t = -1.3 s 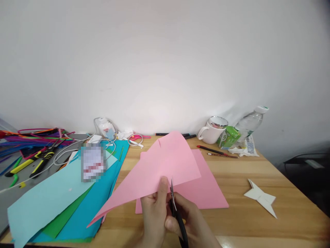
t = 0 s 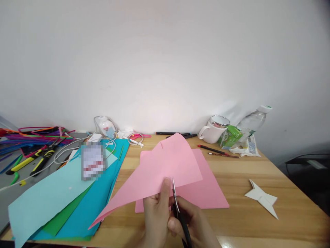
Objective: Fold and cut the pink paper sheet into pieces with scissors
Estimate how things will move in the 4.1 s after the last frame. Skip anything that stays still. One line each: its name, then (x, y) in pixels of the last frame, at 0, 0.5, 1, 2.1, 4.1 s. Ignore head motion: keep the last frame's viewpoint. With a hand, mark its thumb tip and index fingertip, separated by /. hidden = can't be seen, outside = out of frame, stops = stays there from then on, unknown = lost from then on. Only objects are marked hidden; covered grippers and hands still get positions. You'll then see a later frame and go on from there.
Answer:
creased pink paper sheet: (159, 172) (158, 173) (160, 173) (161, 173) (166, 174)
black-handled scissors: (178, 211) (179, 212) (180, 212) (180, 211) (216, 197)
left hand: (171, 180)/(172, 187) (171, 181)/(172, 181) (173, 181)/(174, 192) (174, 181)/(174, 193) (148, 212)/(153, 196)
right hand: (169, 223)/(165, 216) (170, 224)/(165, 218) (169, 228)/(165, 218) (170, 233)/(165, 218) (194, 197)/(200, 200)

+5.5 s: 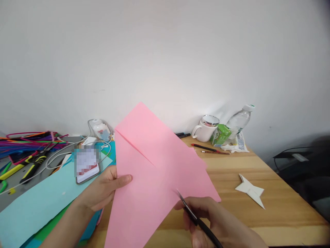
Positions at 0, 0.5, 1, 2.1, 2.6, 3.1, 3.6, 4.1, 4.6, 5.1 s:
left hand: (134, 179)/(142, 174) (133, 179)/(141, 172) (134, 181)/(143, 175) (135, 182)/(142, 178) (134, 181)/(141, 177) (135, 182)/(141, 177) (136, 183)/(143, 176) (139, 185)/(147, 178) (140, 184)/(146, 179) (140, 186)/(146, 183)
right hand: (192, 247)/(178, 209) (189, 240)/(182, 223) (183, 236)/(185, 224) unknown

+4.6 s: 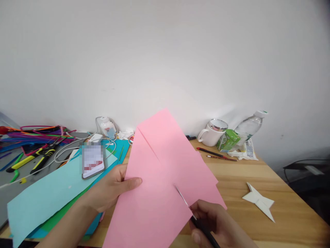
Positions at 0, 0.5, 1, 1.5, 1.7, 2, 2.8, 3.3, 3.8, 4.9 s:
left hand: (145, 182)/(150, 177) (144, 184)/(150, 181) (146, 185)/(152, 184) (147, 183)/(152, 182) (146, 184)/(152, 183) (147, 184)/(153, 182) (147, 184)/(150, 185) (148, 186)/(154, 181) stops
right hand: (189, 237)/(186, 226) (188, 244)/(186, 221) (193, 230)/(186, 222) (189, 233)/(188, 224) (193, 230)/(190, 224) (199, 230)/(191, 225) (194, 231)/(195, 226) (189, 233)/(190, 227) (189, 232)/(186, 221) (185, 238)/(189, 221)

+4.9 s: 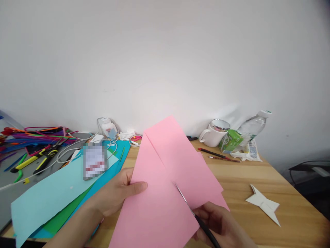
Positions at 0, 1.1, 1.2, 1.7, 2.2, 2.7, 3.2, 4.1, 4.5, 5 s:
black-handled scissors: (196, 217) (196, 216) (196, 216) (197, 217) (196, 216) (196, 213) (196, 213) (195, 212) (194, 211) (193, 210)
left hand: (149, 186)/(156, 184) (150, 186)/(157, 182) (150, 186)/(158, 181) (152, 190)/(160, 182) (153, 191)/(161, 186) (153, 190)/(161, 184) (153, 190)/(162, 184) (154, 194)/(162, 191) (154, 195)/(163, 189) (154, 194)/(163, 188)
right hand: (188, 241)/(192, 224) (189, 238)/(194, 226) (189, 238)/(195, 226) (190, 241)/(191, 219) (189, 236)/(186, 217) (192, 237)/(183, 214) (192, 231)/(187, 217) (188, 230)/(192, 207) (187, 227)/(190, 201) (187, 220)/(191, 206)

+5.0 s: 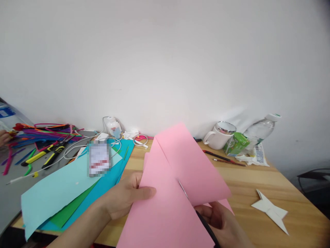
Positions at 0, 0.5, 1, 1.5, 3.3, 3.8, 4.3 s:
creased pink paper sheet: (174, 188) (174, 188) (174, 190) (161, 200) (167, 180) (166, 185) hidden
black-handled scissors: (197, 212) (196, 212) (196, 213) (211, 218) hidden hidden (195, 223)
left hand: (158, 194)/(167, 188) (158, 194)/(167, 190) (158, 195)/(167, 192) (158, 198)/(160, 198) (155, 180)/(161, 179) (159, 187)/(168, 180) unknown
right hand: (190, 222)/(195, 208) (190, 223)/(194, 210) (191, 222)/(195, 213) (207, 225)/(196, 202) unknown

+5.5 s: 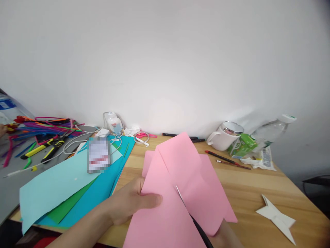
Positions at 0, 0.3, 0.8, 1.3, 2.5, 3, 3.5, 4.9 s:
creased pink paper sheet: (172, 194) (173, 196) (173, 197) (172, 198) (172, 202) (172, 202) (172, 201) (167, 201)
left hand: (165, 202)/(174, 196) (166, 202)/(176, 196) (165, 205)/(176, 197) (163, 206)/(174, 197) (169, 216)/(177, 205) (169, 218)/(178, 205) (169, 216)/(178, 202) (163, 205)/(172, 199)
right hand: (190, 219)/(182, 203) (192, 221)/(186, 208) (187, 223)/(180, 205) (190, 219)/(185, 201) (184, 236)/(180, 205) (183, 228)/(182, 202) (180, 227)/(179, 203) unknown

